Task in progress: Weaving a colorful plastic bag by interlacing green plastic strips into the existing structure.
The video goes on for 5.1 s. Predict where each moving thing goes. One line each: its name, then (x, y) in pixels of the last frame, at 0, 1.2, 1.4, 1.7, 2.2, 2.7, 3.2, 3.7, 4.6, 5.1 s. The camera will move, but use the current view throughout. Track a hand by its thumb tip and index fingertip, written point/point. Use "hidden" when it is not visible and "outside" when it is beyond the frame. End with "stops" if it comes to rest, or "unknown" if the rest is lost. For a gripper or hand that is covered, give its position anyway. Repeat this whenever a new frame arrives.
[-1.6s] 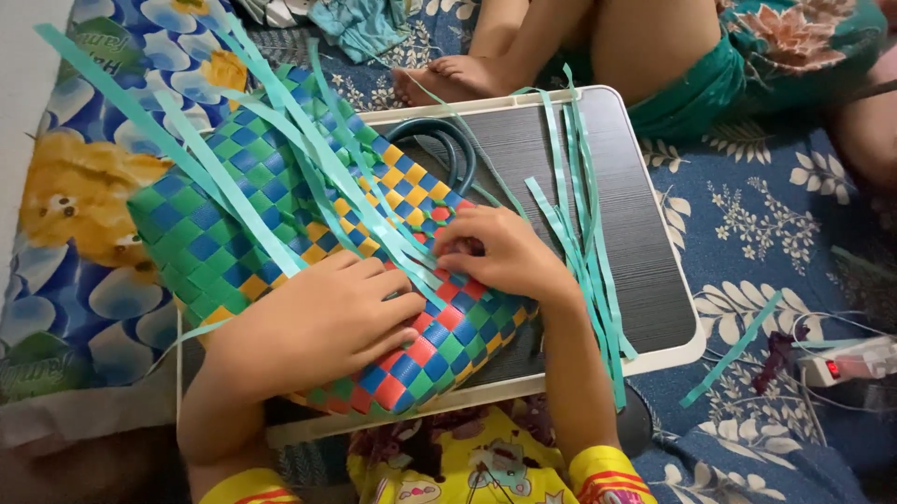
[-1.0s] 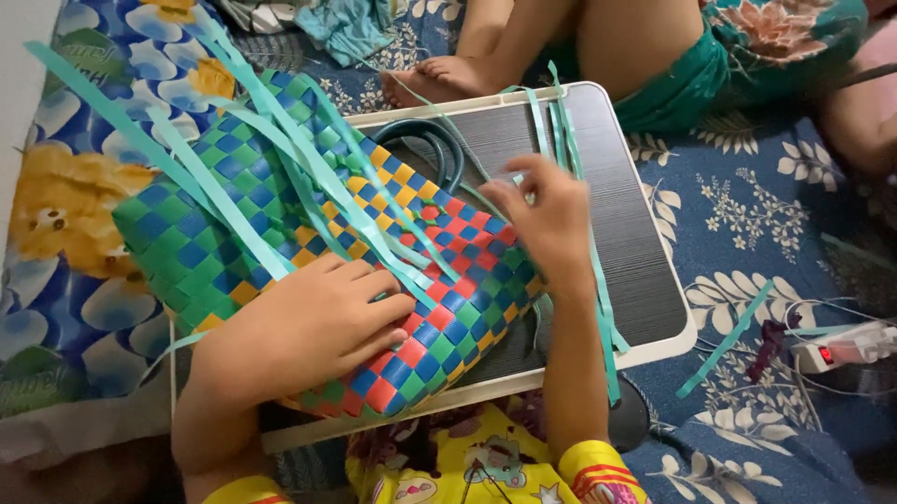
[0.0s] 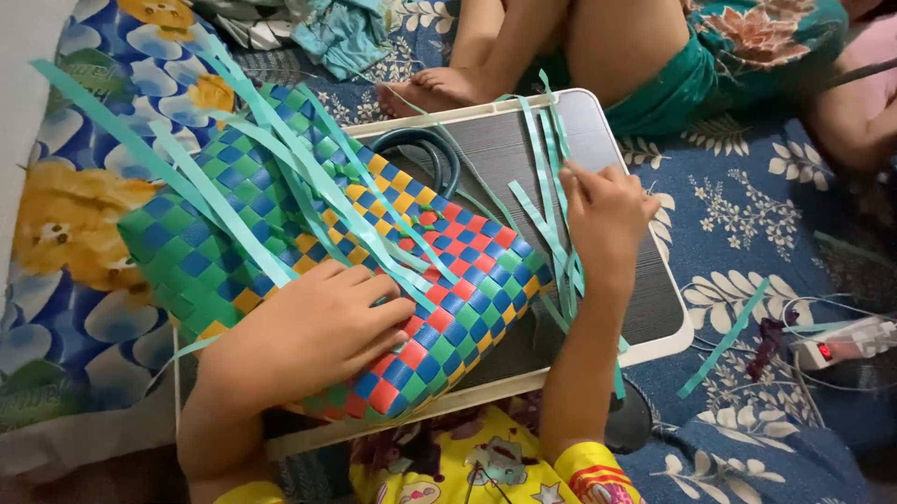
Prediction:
long light green plastic strip: (547, 196) (541, 173) (543, 176) (526, 174) (499, 155) (355, 322) (276, 405) (240, 464) (231, 431) (427, 441)
left hand: (406, 341)/(395, 329) (406, 341)/(392, 329) (404, 341)/(393, 329) (405, 342)/(394, 329) (400, 326)/(419, 241) (251, 207)/(235, 226) (235, 214)/(233, 233) (185, 263)/(202, 279) (183, 245)/(206, 265) (356, 316)/(323, 366)
right hand: (566, 176)/(566, 166) (546, 187)/(554, 191) (542, 186)/(556, 186) (539, 185)/(540, 185) (510, 178)/(519, 177) (541, 394)/(539, 382) unknown

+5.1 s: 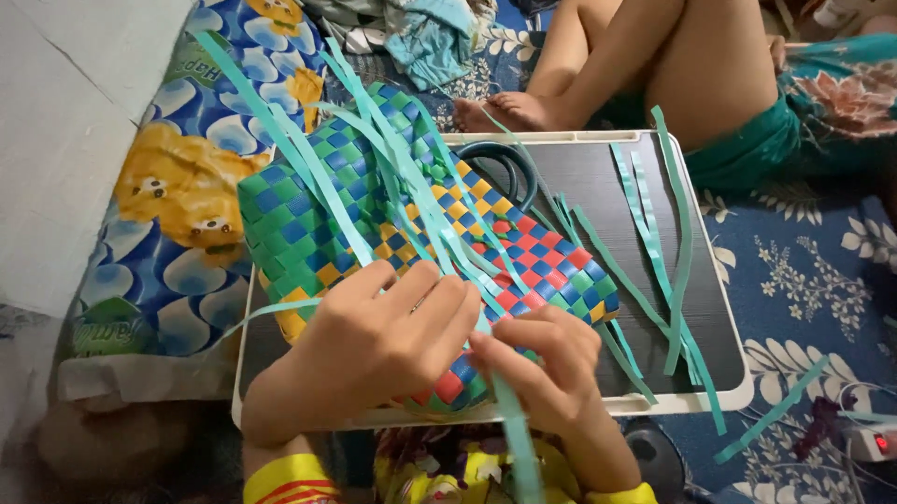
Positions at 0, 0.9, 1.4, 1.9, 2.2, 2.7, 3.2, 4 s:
long light green plastic strip: (512, 420) (689, 412) (624, 443) (699, 403) (638, 411) (613, 411) (617, 418) (609, 427)
left hand: (477, 287)/(435, 328) (508, 354)/(462, 336) (533, 330)/(488, 343) (468, 447)/(496, 382) (458, 475)/(467, 408) (450, 475)/(471, 401) (452, 478)/(473, 397) (452, 478)/(464, 412)
right hand: (475, 349)/(480, 333) (641, 373)/(644, 385) (520, 373)/(531, 348) (639, 344)/(631, 336) (563, 336)/(564, 342) (537, 332)/(526, 321) (528, 328)/(521, 318) (600, 453)/(594, 423)

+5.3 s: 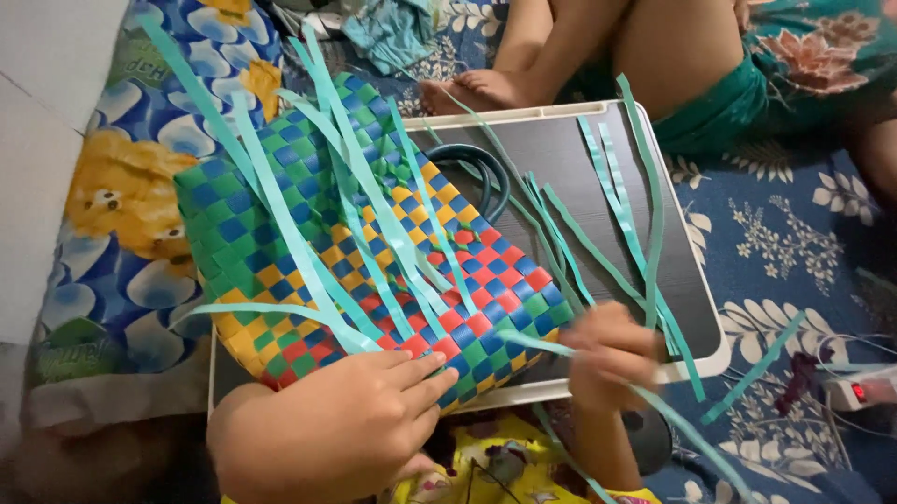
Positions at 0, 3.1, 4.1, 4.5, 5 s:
long light green plastic strip: (638, 389) (315, 284) (249, 219) (227, 183) (373, 208)
right hand: (605, 350)/(592, 352) (660, 377)/(655, 378) (588, 298)/(567, 320) (596, 316)/(573, 347) (564, 331)/(539, 345)

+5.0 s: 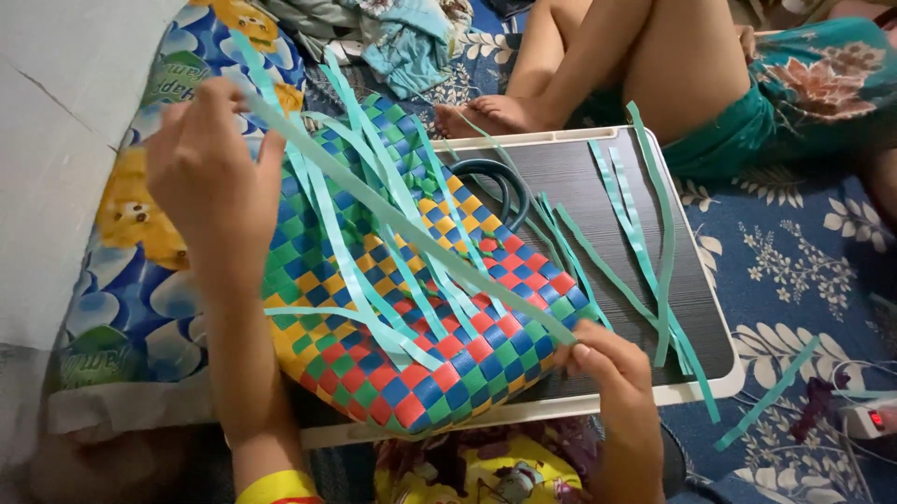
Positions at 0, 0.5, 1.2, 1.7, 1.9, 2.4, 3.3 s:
colorful checkered woven plastic bag: (409, 273) (409, 273) (409, 273) (392, 247) (388, 248) (383, 252) (392, 254)
long light green plastic strip: (399, 224) (453, 126) (375, 146) (379, 146) (376, 154) (373, 155) (384, 166)
left hand: (278, 121)/(231, 93) (356, 181)/(329, 134) (433, 311)/(470, 255) (437, 459)/(481, 359) (430, 448)/(479, 365) (406, 483)/(475, 369) (422, 427)/(476, 372)
right hand: (580, 347)/(555, 361) (544, 273)/(529, 275) (497, 270)/(503, 268) (482, 275)/(492, 274) (480, 281)/(486, 280) (483, 274)/(488, 283) (487, 285)/(497, 286)

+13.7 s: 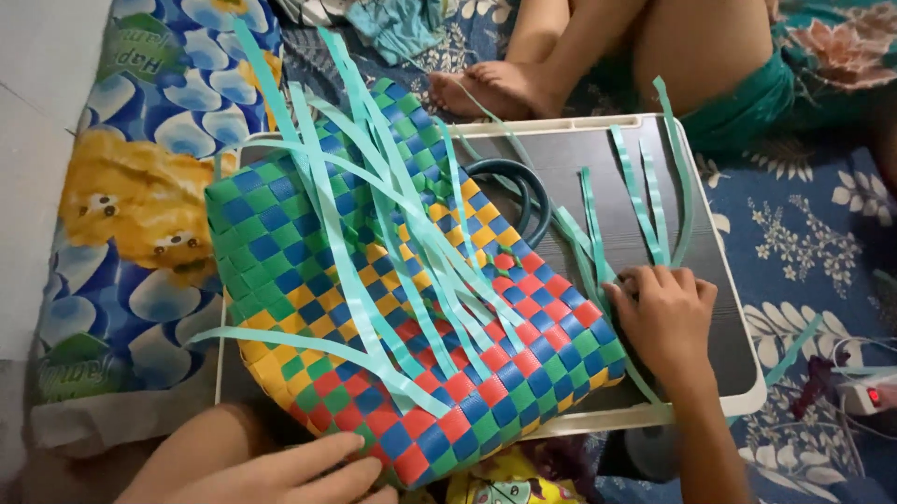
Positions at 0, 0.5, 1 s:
dark teal plastic strip: (597, 245) (612, 255) (639, 168)
right hand: (610, 286)/(628, 278) (614, 274)/(625, 280) (646, 214)/(648, 225)

